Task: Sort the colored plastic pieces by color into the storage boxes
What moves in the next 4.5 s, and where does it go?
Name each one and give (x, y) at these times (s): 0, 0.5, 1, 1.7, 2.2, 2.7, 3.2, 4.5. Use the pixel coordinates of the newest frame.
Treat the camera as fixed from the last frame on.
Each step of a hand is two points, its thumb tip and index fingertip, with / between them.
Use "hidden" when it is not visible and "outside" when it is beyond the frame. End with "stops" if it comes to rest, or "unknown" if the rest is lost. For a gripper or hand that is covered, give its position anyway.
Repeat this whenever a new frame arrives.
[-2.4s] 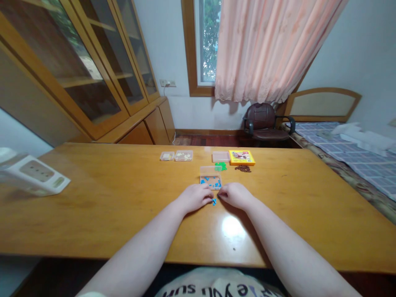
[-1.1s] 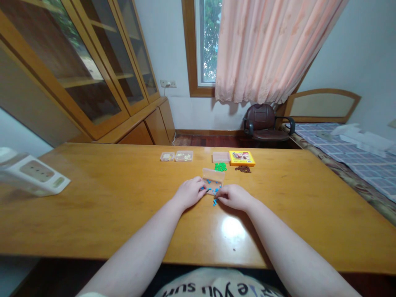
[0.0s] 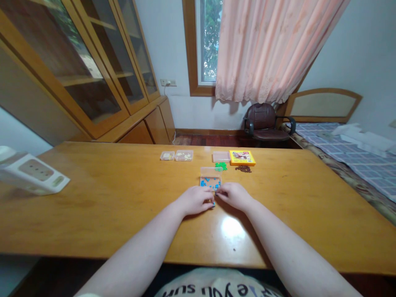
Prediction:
clear plastic box of blue pieces: (210, 181) (210, 181) (210, 181) (210, 181) (210, 181) (211, 182) (210, 182) (203, 161)
small blue plastic pieces: (214, 204) (214, 204) (216, 202) (218, 186) hidden hidden hidden hidden
left hand: (213, 205)/(212, 204) (211, 205)/(214, 206) (210, 204)/(211, 205) (206, 183)/(207, 181) (206, 183)/(198, 163) (208, 189)/(210, 172) (215, 199)/(215, 187) (211, 172)/(207, 161)
right hand: (218, 194)/(217, 196) (219, 199)/(215, 199) (219, 202)/(214, 203) (219, 188)/(217, 184) (224, 181)/(223, 170) (222, 185)/(219, 173) (219, 190)/(214, 188) (224, 182)/(220, 180)

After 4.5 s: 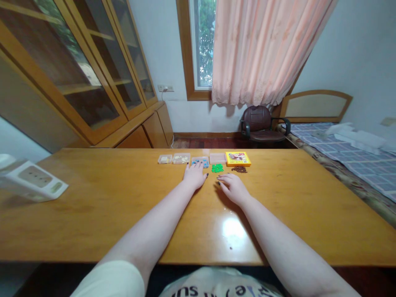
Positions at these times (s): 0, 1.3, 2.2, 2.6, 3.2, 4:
clear hinged plastic box: (218, 158) (219, 169) (218, 176) stops
pile of green plastic pieces: (217, 168) (218, 178) (216, 185) stops
left hand: (207, 174)/(204, 163) (216, 184)/(218, 170) (213, 189)/(217, 177) (212, 190)/(216, 177) (209, 184)/(213, 175) (209, 190)/(210, 179)
right hand: (220, 183)/(216, 181) (225, 177)/(227, 167) (223, 184)/(225, 170) (224, 185)/(224, 170) stops

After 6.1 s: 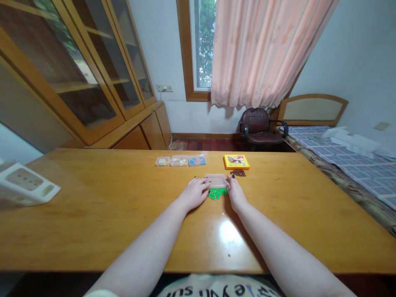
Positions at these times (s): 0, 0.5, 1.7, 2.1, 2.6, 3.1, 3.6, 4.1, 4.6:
left hand: (208, 192)/(213, 185) (208, 191)/(204, 174) (215, 192)/(213, 179) (213, 187)/(213, 176) (215, 187)/(215, 177) (213, 191)/(213, 174) (211, 192)/(211, 190) (210, 188)/(208, 189) (204, 186)/(205, 186)
right hand: (230, 176)/(222, 177) (218, 188)/(221, 172) (218, 189)/(219, 175) (217, 186)/(220, 170) (217, 185)/(220, 170) (223, 180)/(220, 175) (234, 169)/(229, 176) (234, 169)/(228, 177) (224, 182)/(227, 187)

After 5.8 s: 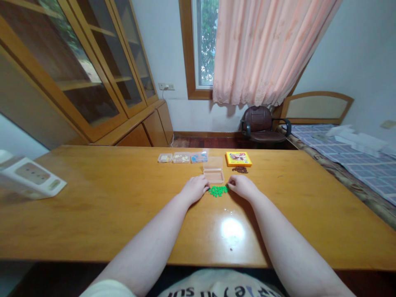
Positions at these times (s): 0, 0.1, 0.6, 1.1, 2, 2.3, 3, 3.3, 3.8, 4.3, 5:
left hand: (208, 188)/(208, 188) (208, 188)/(208, 188) (208, 181)/(209, 182) (209, 190)/(209, 189) (209, 182)/(210, 182) (209, 185)/(210, 185) (209, 190)/(209, 191) (209, 186)/(210, 187) (210, 186)/(212, 185) (210, 189)/(210, 189) (210, 179)/(211, 177)
right hand: (229, 185)/(230, 187) (228, 182)/(229, 184) (227, 179)/(227, 181) (225, 188)/(222, 188) (224, 179)/(223, 180) (224, 189)/(222, 189) (224, 180)/(222, 180) (225, 179)/(225, 182) (224, 185)/(224, 187) (226, 184)/(226, 187) (229, 180)/(229, 182)

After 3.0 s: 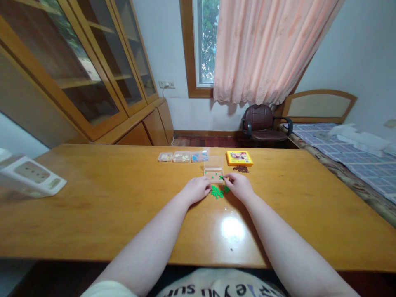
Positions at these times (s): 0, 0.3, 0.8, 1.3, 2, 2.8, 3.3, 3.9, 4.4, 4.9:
left hand: (210, 189)/(210, 190) (210, 186)/(210, 186) (211, 185)/(212, 185) (211, 188)/(210, 189) (210, 178)/(212, 176) (212, 188)/(213, 188) (210, 189)/(209, 189) (208, 181)/(210, 179) (210, 191)/(211, 192) (209, 181)/(211, 179)
right hand: (224, 180)/(223, 180) (226, 179)/(226, 181) (225, 184)/(225, 186) (227, 184)/(227, 187) (230, 179)/(230, 182) (230, 188)/(229, 188) (228, 177)/(226, 178) (223, 187)/(218, 186) (224, 190)/(218, 189) (223, 190)/(221, 191)

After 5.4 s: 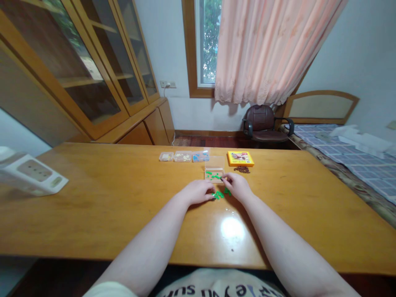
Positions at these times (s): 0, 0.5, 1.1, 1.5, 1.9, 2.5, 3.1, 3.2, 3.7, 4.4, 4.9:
left hand: (213, 197)/(214, 194) (210, 196)/(211, 195) (209, 193)/(210, 193) (209, 182)/(209, 181) (210, 192)/(210, 192) (209, 196)/(208, 192) (211, 189)/(210, 190) (211, 183)/(211, 183) (214, 195)/(215, 195) (211, 189)/(211, 190) (212, 193)/(210, 193)
right hand: (223, 180)/(222, 179) (221, 193)/(219, 193) (220, 190)/(219, 192) (217, 191)/(215, 191) (217, 188)/(217, 190) (222, 189)/(220, 189) (223, 190)/(221, 192) (223, 190)/(221, 192) (225, 178)/(222, 176) (219, 191)/(219, 194) (220, 183)/(218, 183)

